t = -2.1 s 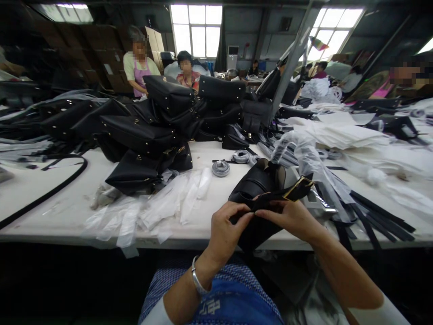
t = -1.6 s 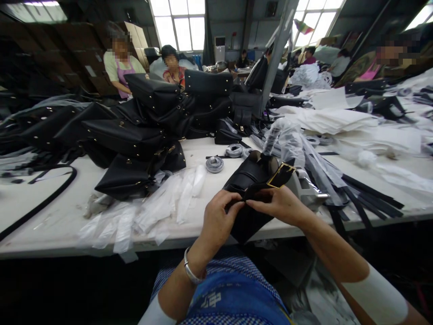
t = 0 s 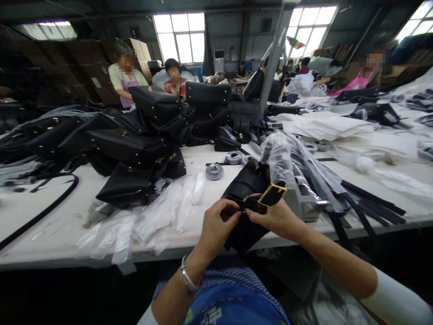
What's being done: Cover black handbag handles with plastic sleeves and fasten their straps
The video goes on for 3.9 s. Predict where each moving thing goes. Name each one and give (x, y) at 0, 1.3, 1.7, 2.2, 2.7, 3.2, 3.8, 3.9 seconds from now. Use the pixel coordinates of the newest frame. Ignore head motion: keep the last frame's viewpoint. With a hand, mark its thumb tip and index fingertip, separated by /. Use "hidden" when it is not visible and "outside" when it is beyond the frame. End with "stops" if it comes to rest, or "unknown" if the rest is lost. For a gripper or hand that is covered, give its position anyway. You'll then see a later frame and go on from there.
black handbag with gold buckle: (248, 204) (262, 211) (261, 214) (258, 209) (259, 209) (251, 211) (244, 203) (244, 203)
long clear plastic handle sleeve: (279, 155) (277, 140) (277, 142) (269, 151) (285, 160) (269, 151) (286, 162) (286, 162)
left hand: (239, 213)/(240, 209) (258, 169)/(257, 156) (250, 169)/(261, 169) (237, 190)/(247, 194) (265, 197)/(270, 185) (256, 184)/(255, 171) (197, 187)/(196, 188) (200, 187)/(198, 189)
right hand: (247, 210)/(245, 209) (255, 187)/(240, 196) (254, 191)/(241, 202) (245, 196)/(239, 186) (244, 196)/(238, 186) (242, 234)/(238, 225) (224, 231)/(227, 244) (224, 230)/(227, 243)

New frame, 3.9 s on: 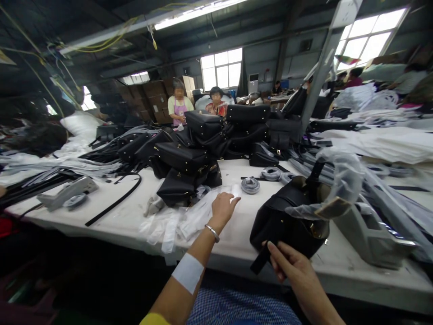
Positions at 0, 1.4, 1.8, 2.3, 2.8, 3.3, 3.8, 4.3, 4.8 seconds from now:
short clear plastic sleeve: hidden (243, 266) (251, 250) (240, 262) (242, 260) (240, 261) (246, 266) (273, 237) (270, 231)
left hand: (238, 198)/(235, 200) (251, 256)/(246, 254) (257, 252)/(262, 246) (243, 264)/(240, 263) (242, 263)/(241, 260) (243, 264)/(242, 259) (251, 247)/(255, 250) (278, 222)/(280, 225) (274, 229)/(273, 229)
right hand: (267, 244)/(268, 260) (268, 243)/(271, 268) (264, 246)/(261, 260) (274, 241)/(268, 239) (270, 238)/(268, 233) (269, 239)/(267, 233) (264, 240)/(261, 246) (285, 232)/(273, 233) (281, 224)/(273, 231)

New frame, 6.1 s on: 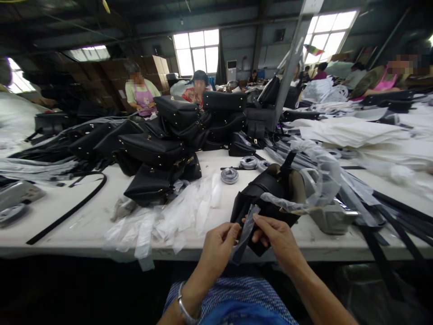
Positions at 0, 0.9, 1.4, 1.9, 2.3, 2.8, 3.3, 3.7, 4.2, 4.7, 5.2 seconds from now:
short clear plastic sleeve: (245, 234) (248, 216) (248, 216) (248, 216) (249, 221) (250, 223) (250, 224) (251, 228) (249, 227) (254, 229) (251, 225)
left hand: (240, 228)/(245, 237) (250, 219)/(247, 221) (252, 220)/(248, 222) (250, 221)/(247, 222) (251, 226)/(252, 222) (249, 228)/(251, 227) (250, 230)/(253, 241) (252, 237)/(254, 246) (247, 234)/(251, 243) (250, 238)/(252, 245) (251, 230)/(255, 241)
right hand: (253, 214)/(245, 221) (323, 212)/(314, 215) (360, 195)/(348, 200) (342, 233)/(342, 237) (257, 225)/(254, 233) (253, 222)/(253, 235) (252, 225)/(245, 229) (250, 227)/(240, 223) (245, 230)/(238, 221) (254, 241)/(245, 231) (338, 192)/(310, 193)

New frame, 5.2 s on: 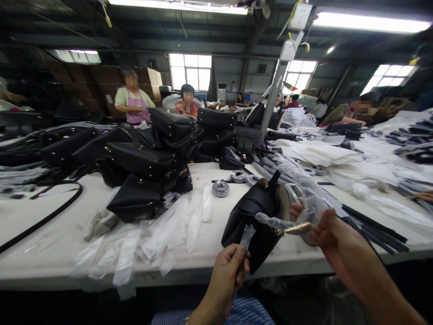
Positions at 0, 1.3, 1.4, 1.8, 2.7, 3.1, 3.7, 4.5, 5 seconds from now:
black handbag with gold buckle: (253, 222) (260, 220) (259, 220) (261, 215) (264, 213) (263, 213) (262, 216) (260, 215) (263, 209)
long clear plastic handle sleeve: (310, 199) (274, 168) stops
short clear plastic sleeve: hidden hidden hidden hidden (230, 244) (238, 238) (220, 258) (227, 270) (254, 246)
left hand: (245, 244)/(249, 256) (248, 245)/(245, 230) (245, 242)/(244, 230) (224, 218)/(230, 217) (234, 244)/(237, 246) (241, 236)/(240, 230) (226, 259)/(224, 260) (234, 250)/(235, 253) (257, 224)/(258, 229)

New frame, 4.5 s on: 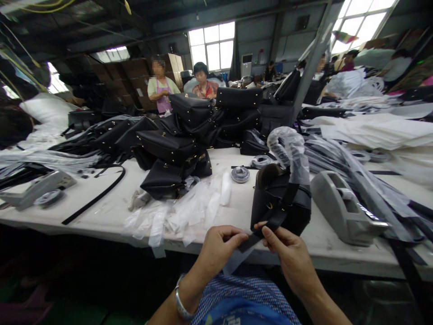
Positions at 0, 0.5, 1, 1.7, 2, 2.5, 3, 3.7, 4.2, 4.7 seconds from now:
short clear plastic sleeve: (240, 252) (272, 234) (269, 233) (269, 226) (260, 246) (266, 229) (266, 229) (265, 230) (266, 230) (269, 235)
left hand: (249, 235)/(250, 238) (277, 212)/(277, 218) (271, 226)/(271, 227) (267, 243)/(275, 232) (248, 228)/(258, 231) (269, 233)/(271, 240) (270, 236)/(269, 240) (268, 236)/(268, 240) (268, 238)/(270, 233) (266, 235)/(269, 249)
right hand: (263, 229)/(257, 224) (286, 222)/(279, 232) (276, 221)/(274, 227) (269, 222)/(269, 238) (271, 221)/(271, 239) (269, 218)/(270, 237) (376, 205)/(372, 212) (371, 245)/(371, 247) (273, 227)/(273, 238) (270, 232)/(264, 233)

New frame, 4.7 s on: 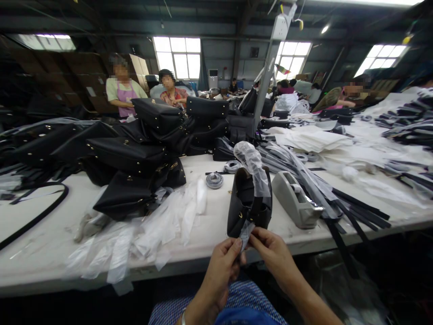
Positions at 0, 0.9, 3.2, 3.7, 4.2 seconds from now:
black handbag with gold studs: (223, 150) (223, 150) (223, 150) (228, 141) (233, 142)
right hand: (246, 233)/(240, 235) (245, 252)/(236, 240) (235, 151)/(236, 150) (233, 130)/(235, 129) (234, 116)/(241, 116)

